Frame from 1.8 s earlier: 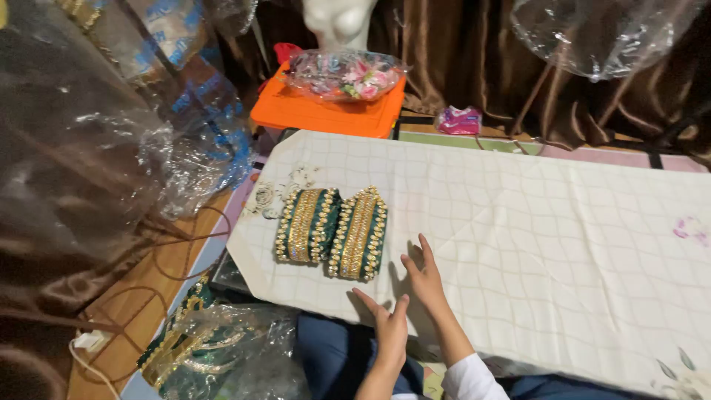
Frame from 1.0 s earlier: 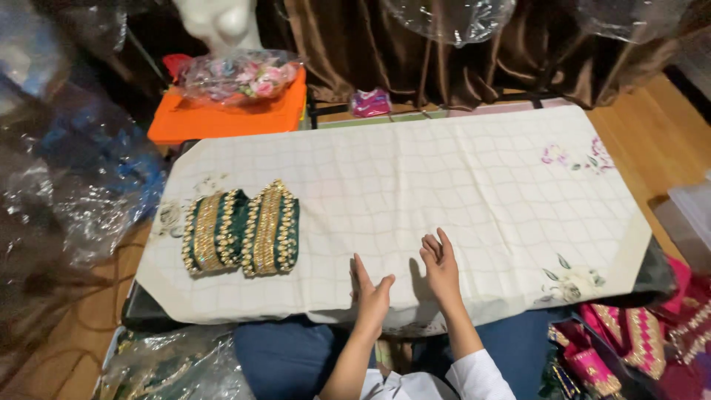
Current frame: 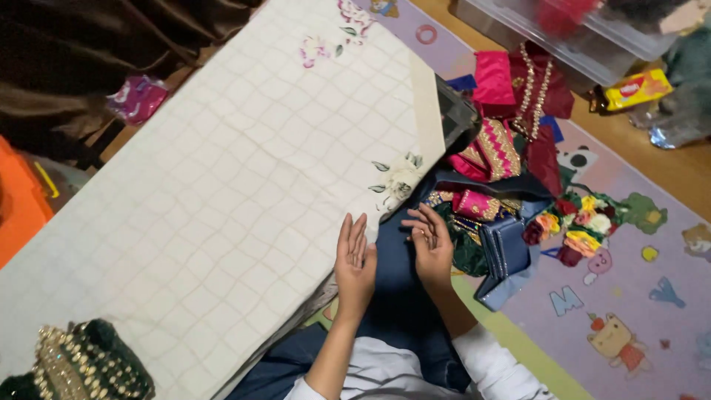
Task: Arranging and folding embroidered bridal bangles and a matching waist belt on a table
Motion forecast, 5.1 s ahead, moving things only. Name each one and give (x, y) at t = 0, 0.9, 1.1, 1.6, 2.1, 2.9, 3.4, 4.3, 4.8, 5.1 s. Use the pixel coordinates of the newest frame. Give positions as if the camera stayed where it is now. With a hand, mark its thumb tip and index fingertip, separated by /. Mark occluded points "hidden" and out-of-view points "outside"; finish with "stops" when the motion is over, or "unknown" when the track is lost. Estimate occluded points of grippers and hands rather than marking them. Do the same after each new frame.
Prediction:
green and gold embroidered waist belt: (467, 249) (463, 239) (458, 240) (451, 242) (456, 247) (468, 257) (467, 242) (420, 209) (438, 205) (394, 200)
left hand: (378, 247)/(347, 214) (473, 256)/(460, 223) (469, 258)/(456, 232) (466, 260)/(455, 234) (467, 256)/(450, 236) (465, 253)/(471, 261) (465, 247)/(473, 249) (452, 255)/(463, 242) (387, 224)/(345, 137) (359, 267)/(343, 170)
right hand: (415, 229)/(423, 204) (468, 262)/(486, 253) (462, 262)/(480, 256) (459, 256)/(480, 251) (465, 263)/(470, 269) (460, 276)/(468, 274) (459, 268)/(469, 262) (481, 270)/(518, 244) (557, 240)/(552, 244) (497, 229)/(483, 214)

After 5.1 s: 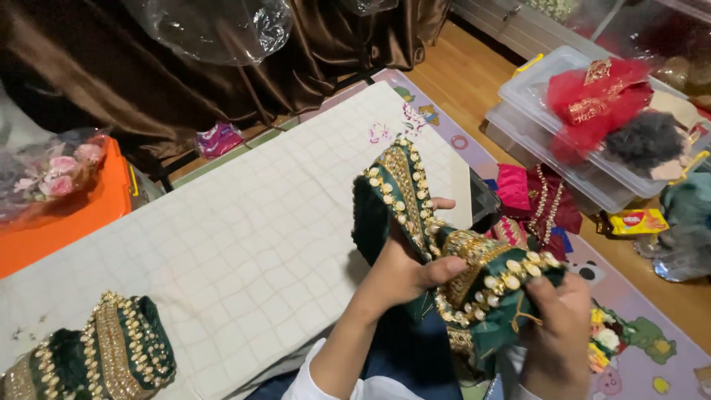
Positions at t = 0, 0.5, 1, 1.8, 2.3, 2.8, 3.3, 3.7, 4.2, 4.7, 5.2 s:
green and gold embroidered waist belt: (450, 250) (386, 218) (320, 211) (318, 232) (326, 229) (328, 203) (324, 205) (322, 213) (295, 226) (283, 223) (288, 222)
left hand: (459, 267)/(445, 206) (407, 199)/(361, 127) (316, 233)/(303, 216) (280, 236)/(299, 238) (311, 259)/(295, 251) (284, 187)/(279, 168) (281, 194)/(293, 169) (343, 293)/(338, 296) (285, 245)/(288, 233) (280, 297)/(293, 281) (284, 305)/(287, 289)
right hand: (539, 283)/(526, 272) (424, 217)/(411, 219) (358, 215)/(353, 216) (354, 261)/(357, 259) (362, 255)/(363, 255) (363, 237)/(363, 241) (330, 206)/(331, 204) (337, 179)/(341, 162) (334, 307)/(317, 281) (305, 334)/(303, 325) (311, 320)/(331, 329)

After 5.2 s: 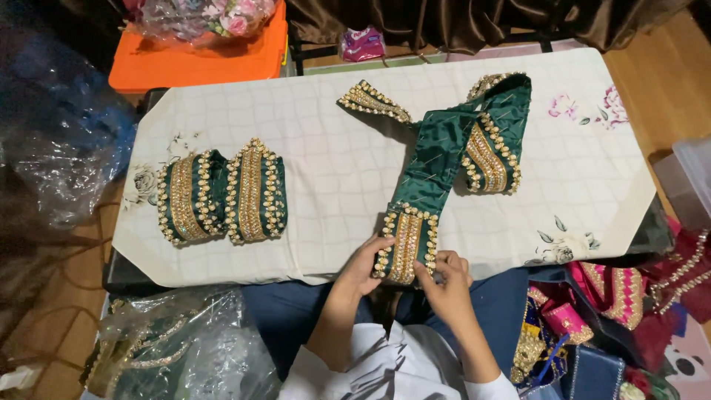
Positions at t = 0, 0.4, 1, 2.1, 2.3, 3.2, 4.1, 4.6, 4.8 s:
left hand: (394, 239)/(397, 227) (394, 259)/(396, 230) (399, 264)/(398, 233) (399, 274)/(394, 236) (397, 275)/(396, 236) (402, 259)/(383, 223) stops
right hand: (414, 266)/(426, 283) (441, 251)/(443, 253) (414, 232)/(414, 225) (405, 233)/(404, 220) (406, 235)/(406, 228) (409, 235)/(413, 222) (410, 232)/(407, 224) (408, 227)/(406, 218) (412, 219)/(408, 217)

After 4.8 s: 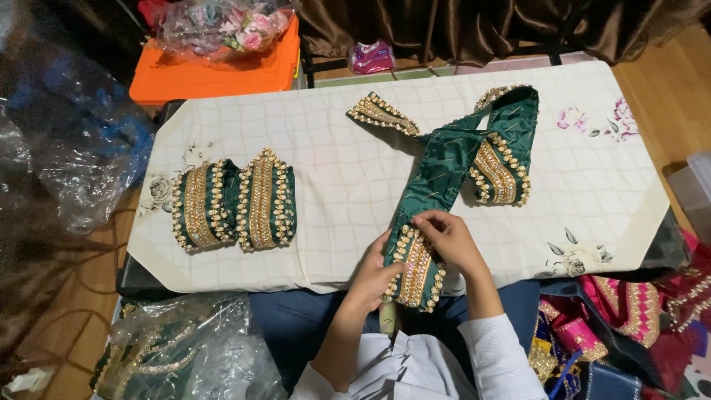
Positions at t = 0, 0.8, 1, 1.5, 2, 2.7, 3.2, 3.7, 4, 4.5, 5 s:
green and gold embroidered waist belt: (440, 174) (440, 180) (439, 180) (438, 183) (442, 191) (442, 198) (440, 202) (443, 203) (449, 213) (478, 220) (491, 224)
left hand: (410, 269)/(395, 231) (392, 268)/(403, 247) (392, 268)/(406, 249) (396, 249)/(407, 254) (393, 236)/(406, 246) (424, 260)/(415, 245) (411, 258)/(418, 246) (410, 259)/(419, 245) (410, 255)/(422, 245) (423, 244)/(436, 223) (428, 244)/(442, 225)
right hand: (418, 224)/(414, 222) (438, 291)/(418, 257) (436, 292)/(418, 261) (441, 287)/(442, 272) (430, 262)/(435, 258) (437, 266)/(453, 240) (443, 271)/(448, 239) (449, 289)/(435, 253) (438, 291)/(436, 265) (452, 296)/(454, 281) (463, 282)/(465, 273)

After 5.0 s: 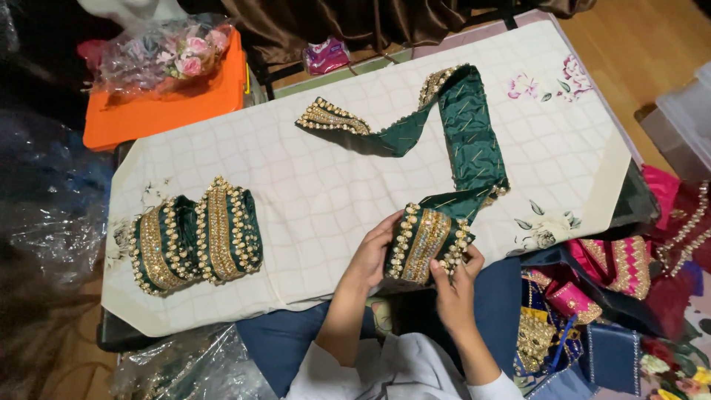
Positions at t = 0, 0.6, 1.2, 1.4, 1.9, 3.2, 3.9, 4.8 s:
green and gold embroidered waist belt: (453, 202) (446, 207) (444, 204) (442, 204) (439, 207) (442, 200) (440, 198) (445, 218)
left hand: (395, 235)/(407, 212) (405, 240)/(394, 198) (404, 252)/(394, 207) (403, 258)/(398, 211) (383, 234)/(403, 247) (425, 244)/(421, 238) (413, 241)/(410, 239) (392, 233)/(426, 248)
right hand: (435, 266)/(437, 256) (425, 267)/(453, 239) (442, 267)/(452, 231) (439, 281)/(419, 242) (425, 283)/(418, 261) (438, 253)/(454, 256) (472, 254)/(469, 224) (444, 287)/(440, 268)

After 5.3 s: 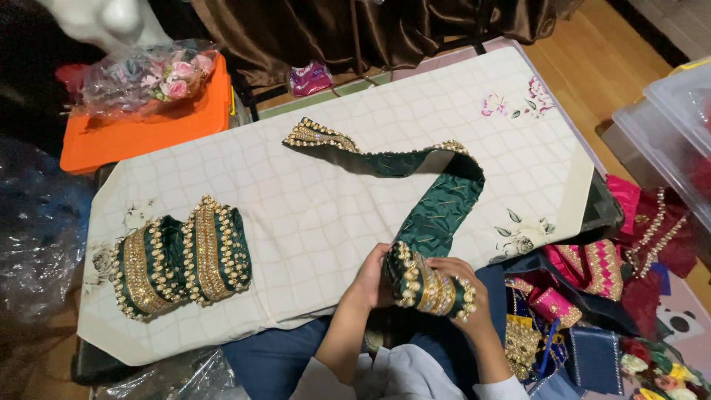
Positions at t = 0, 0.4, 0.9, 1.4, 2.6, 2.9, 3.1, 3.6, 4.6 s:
green and gold embroidered waist belt: (433, 228) (433, 213) (411, 218) (398, 219) (387, 215) (387, 211) stops
left hand: (391, 246)/(413, 253) (373, 242)/(404, 232) (395, 252)/(380, 239) (375, 254)/(358, 247) (346, 251)/(323, 249) (348, 246)/(325, 247) (342, 246)/(322, 250) (338, 241)/(325, 246) (351, 267)/(333, 224)
right hand: (435, 292)/(435, 272) (423, 267)/(429, 267) (408, 246)/(419, 271) (428, 240)/(441, 237) (417, 209)/(417, 195) (374, 237)/(365, 220) (374, 235)/(363, 219) (370, 241)/(358, 221) (375, 256)/(389, 211)

